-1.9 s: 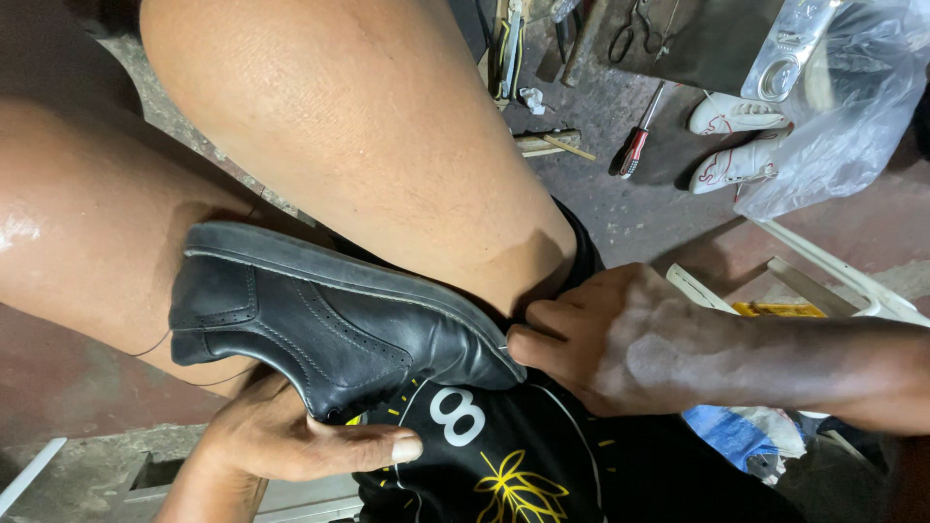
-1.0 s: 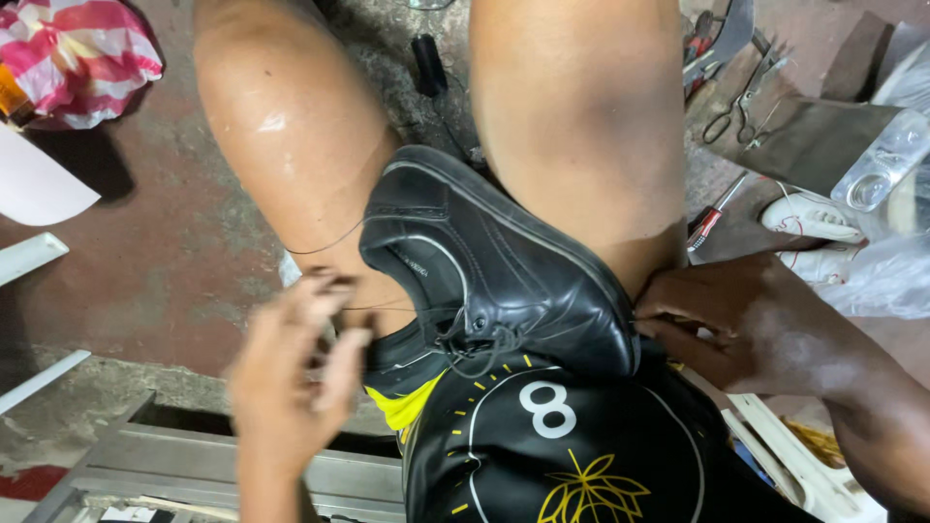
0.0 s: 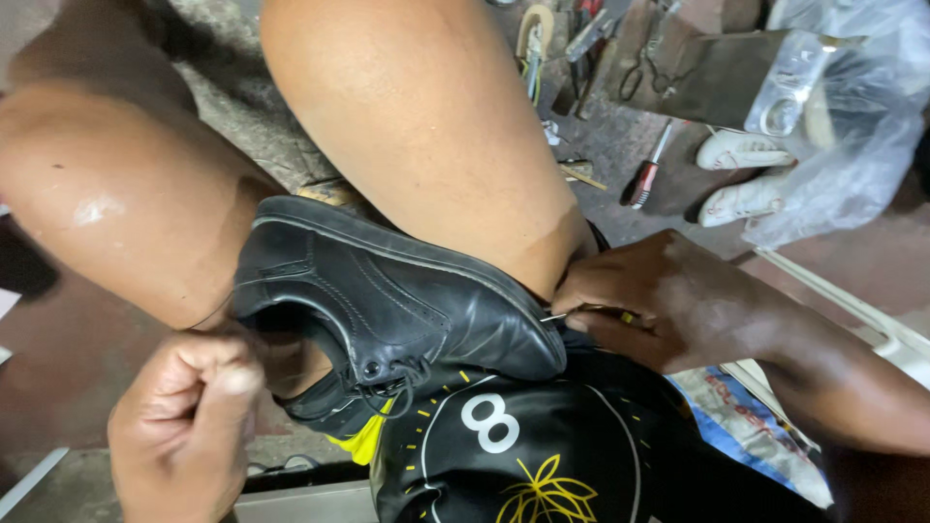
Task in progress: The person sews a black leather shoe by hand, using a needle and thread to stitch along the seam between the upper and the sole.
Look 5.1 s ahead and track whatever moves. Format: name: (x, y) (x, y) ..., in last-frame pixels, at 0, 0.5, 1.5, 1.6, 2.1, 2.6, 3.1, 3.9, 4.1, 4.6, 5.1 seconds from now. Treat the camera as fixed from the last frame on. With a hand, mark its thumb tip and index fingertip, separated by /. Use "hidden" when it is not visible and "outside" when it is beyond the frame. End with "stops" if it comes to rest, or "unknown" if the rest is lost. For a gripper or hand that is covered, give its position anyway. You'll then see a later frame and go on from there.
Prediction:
black leather shoe: (389, 298) (401, 290) (377, 296) (375, 300) (379, 295) (382, 291) (384, 297) (411, 293) (411, 294) (400, 292) (393, 299)
wooden-handled stitching awl: (610, 314) (619, 314) (540, 315) (539, 321) (534, 318) (543, 306) (576, 294) (611, 280) (607, 278) (599, 284) (590, 288)
black sewing thread: (211, 317) (211, 305) (189, 318) (190, 318) (201, 310) (194, 304) (204, 308) (225, 296) (218, 294) (219, 293) (219, 303)
left hand: (240, 367)/(253, 366) (225, 406)/(255, 404) (400, 348)/(410, 316) (399, 346)/(407, 315) (414, 341)/(415, 317) (409, 352)/(413, 322) (407, 360)/(409, 314) (416, 346)/(409, 291) (412, 345)/(406, 294) (400, 352)/(386, 298) (410, 335)/(387, 289)
right hand: (583, 329)/(564, 311) (591, 325)/(572, 306) (577, 342)/(561, 316) (571, 342)/(561, 318) (564, 342)/(546, 315) (588, 338)/(563, 310) (577, 321)/(602, 280) (579, 314)/(660, 273) (594, 311)/(664, 272) (579, 361)/(590, 300) (551, 347)/(565, 288)

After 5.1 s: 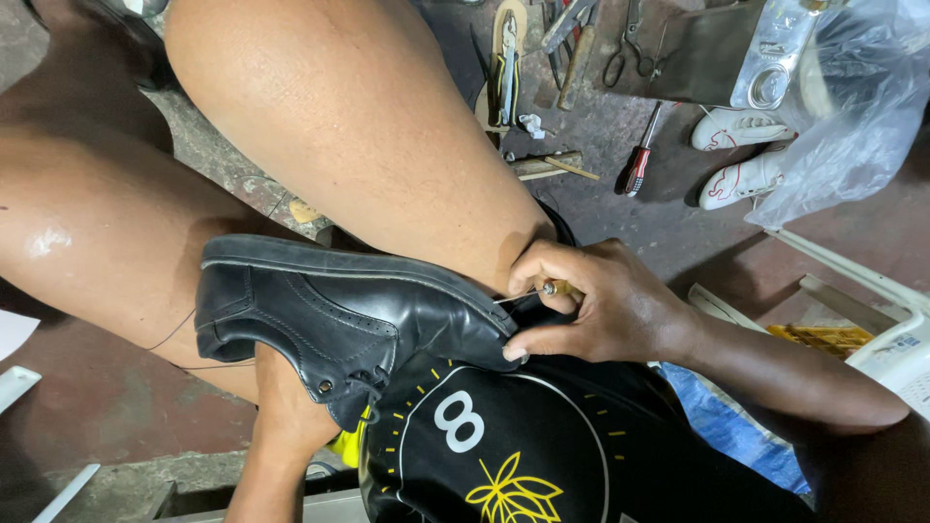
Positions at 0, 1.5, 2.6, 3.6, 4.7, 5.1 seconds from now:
black leather shoe: (352, 317) (391, 341) (384, 351) (380, 342) (374, 338) (370, 342)
wooden-handled stitching awl: (549, 289) (530, 285) (554, 334) (531, 337) (536, 338) (569, 299)
black sewing thread: (167, 337) (160, 432) (166, 411) (166, 411) (219, 424) (244, 464)
left hand: (376, 351)/(349, 306) (417, 348)/(370, 315) (437, 361)/(407, 330) (479, 361)/(453, 322) (488, 370)/(456, 320) (497, 376)/(471, 328)
right hand: (515, 352)/(525, 291) (510, 304)/(500, 309) (519, 346)/(515, 316) (553, 348)/(527, 325) (493, 371)/(492, 315) (587, 304)/(557, 285)

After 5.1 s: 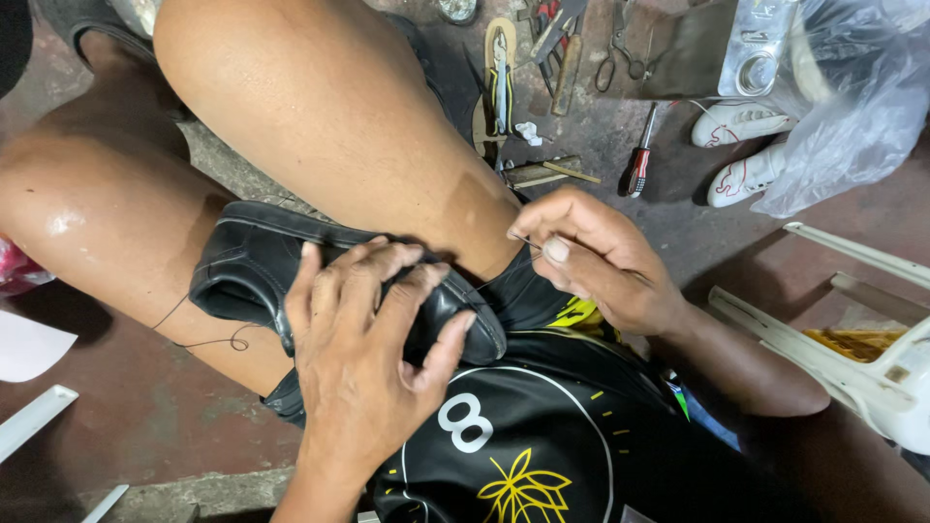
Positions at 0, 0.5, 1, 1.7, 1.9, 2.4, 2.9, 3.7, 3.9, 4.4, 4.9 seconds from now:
black leather shoe: (341, 279) (336, 277) (332, 281) (337, 278) (325, 271) (324, 281) (322, 278) (329, 278) (330, 284) (347, 289) (399, 280)
wooden-handled stitching awl: (538, 247) (513, 251) (506, 247) (550, 299) (572, 283) (564, 279) (505, 280) (519, 310) (522, 316) (524, 288) (550, 265)
black sewing thread: (206, 341) (220, 340) (211, 345) (217, 342) (221, 333) (197, 340) (167, 332) (465, 226) (471, 225) (171, 318) (161, 323)
left hand: (466, 317)/(435, 266) (503, 287)/(489, 264) (501, 279)/(487, 255) (455, 287)/(444, 248) (429, 302)/(426, 256) (445, 309)/(449, 240) (518, 350)/(439, 206) (519, 329)/(440, 190) (516, 334)/(448, 202) (311, 345)/(316, 321) (276, 380)/(253, 359)
right hand: (554, 249)/(526, 236) (536, 256)/(509, 245) (527, 254)/(498, 244) (540, 323)/(545, 302) (530, 311)/(513, 269) (535, 308)/(539, 305) (483, 285)/(488, 276) (639, 232)/(619, 190) (540, 299)/(517, 256) (483, 349)/(474, 272) (514, 307)/(505, 246)

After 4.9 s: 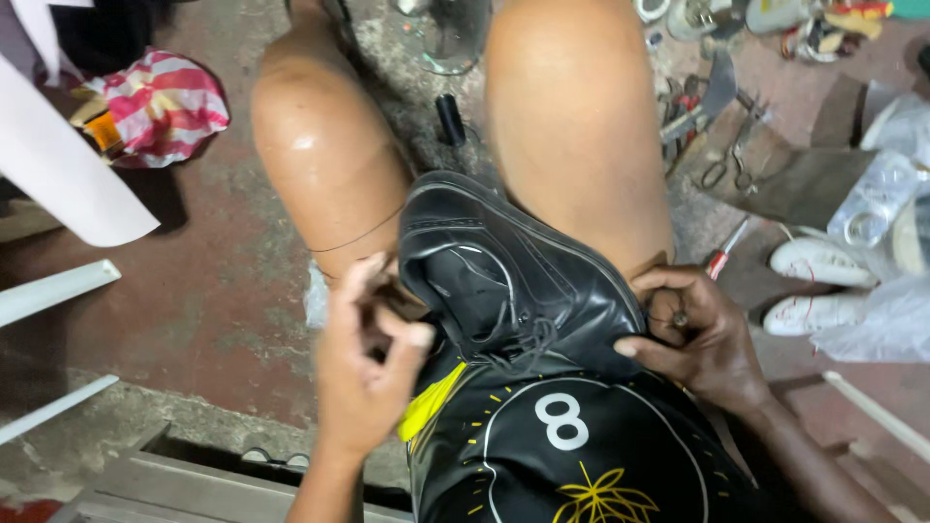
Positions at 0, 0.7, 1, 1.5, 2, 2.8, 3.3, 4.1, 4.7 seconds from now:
black leather shoe: (520, 279) (487, 272) (483, 268) (488, 273) (489, 272) (486, 266) (469, 278) (486, 270) (472, 285)
wooden-handled stitching awl: (677, 318) (658, 322) (649, 315) (651, 318) (652, 321) (649, 319) (721, 266) (701, 265) (634, 311)
black sewing thread: (356, 240) (341, 253) (304, 237) (335, 244) (670, 273) (656, 285) (674, 234) (656, 246) (672, 253)
left hand: (413, 327)/(398, 301) (446, 327)/(414, 307) (318, 269)/(272, 304) (295, 260)/(277, 255) (433, 322)/(430, 315) (434, 301)/(424, 302) (445, 329)/(455, 301) (471, 368)/(480, 291) (466, 371)/(463, 313)
right hand: (622, 342)/(639, 285) (591, 352)/(608, 293) (589, 349)/(605, 297) (590, 352)/(612, 298) (592, 356)/(607, 298) (627, 348)/(636, 323) (697, 286)/(695, 313) (695, 248)/(669, 280) (664, 349)/(634, 310)

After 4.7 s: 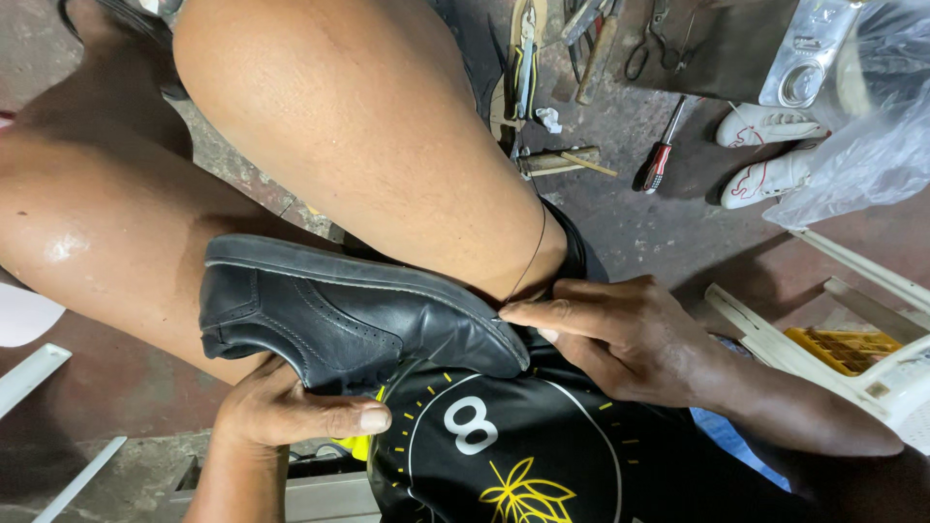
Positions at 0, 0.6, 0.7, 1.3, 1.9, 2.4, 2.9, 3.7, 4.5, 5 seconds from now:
black leather shoe: (356, 312) (348, 314) (349, 315) (342, 314) (324, 309) (316, 319) (280, 363) (393, 345) (426, 278) (340, 336)
wooden-handled stitching awl: (509, 317) (499, 311) (500, 311) (497, 316) (481, 326) (492, 322) (492, 369) hidden hidden (502, 303)
black sewing thread: (535, 250) (535, 250) (535, 250) (535, 250) (535, 250) (224, 372) (126, 381) (243, 335) (283, 272) (158, 354)
left hand: (366, 418)/(362, 338) (391, 411)/(384, 342) (398, 417)/(390, 346) (405, 421)/(406, 355) (408, 427)/(411, 356) (100, 452)/(152, 440) (295, 446)/(258, 420) (391, 377)/(390, 368) (459, 311)/(457, 284) (396, 341)/(397, 317)
right hand: (560, 337)/(514, 309) (570, 372)/(514, 316) (579, 380)/(526, 308) (561, 315)/(516, 304) (517, 336)/(515, 312) (512, 332)/(517, 308) (369, 466)/(287, 447) (519, 337)/(477, 321) unknown

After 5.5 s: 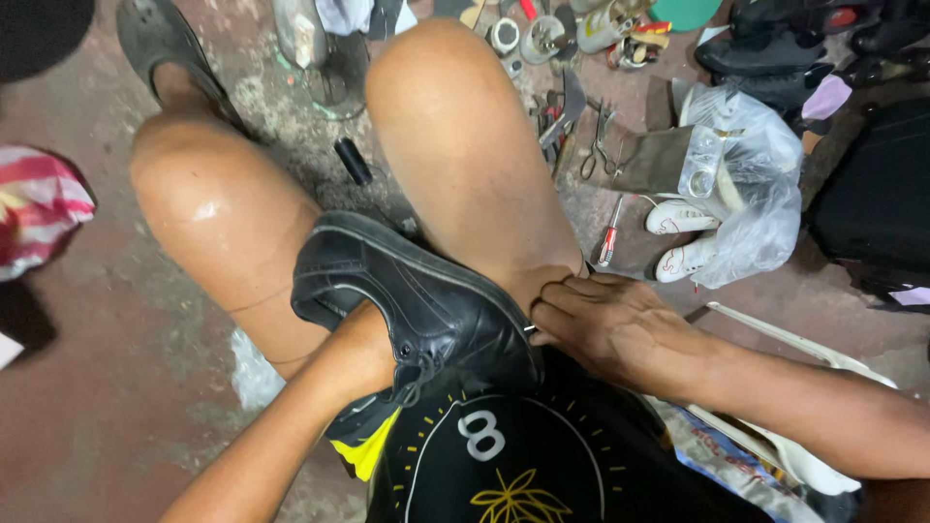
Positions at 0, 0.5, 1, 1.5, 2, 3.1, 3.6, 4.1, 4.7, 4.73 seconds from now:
black leather shoe: (421, 308) (423, 302) (466, 268) (462, 259) (440, 261) (446, 254) (454, 248) (441, 254) (444, 262) (443, 262)
wooden-handled stitching awl: (532, 330) (576, 291) (625, 275) (606, 279) (615, 278) (608, 260) (617, 249) (659, 251) hidden hidden
black sewing thread: (259, 302) (255, 303) (559, 272) (306, 273) (288, 289) (550, 284) (560, 269) (547, 288) (553, 273) (553, 275)
left hand: (444, 340)/(450, 313) (435, 319)/(450, 292) (484, 333)/(471, 314) (577, 287)/(568, 278) (539, 271)/(538, 272) (552, 259)/(557, 213) (574, 258)/(570, 246) (562, 297)/(567, 225) (604, 341)/(549, 197) (603, 341)/(550, 196)
right hand: (545, 343)/(549, 322) (551, 320)/(596, 286) (602, 309)/(652, 264) (602, 340)/(587, 288) (587, 299)/(592, 294) (578, 278)/(580, 271) (582, 267)/(582, 262) (624, 270)/(623, 265) (693, 157)/(703, 147) (716, 135)/(731, 128)

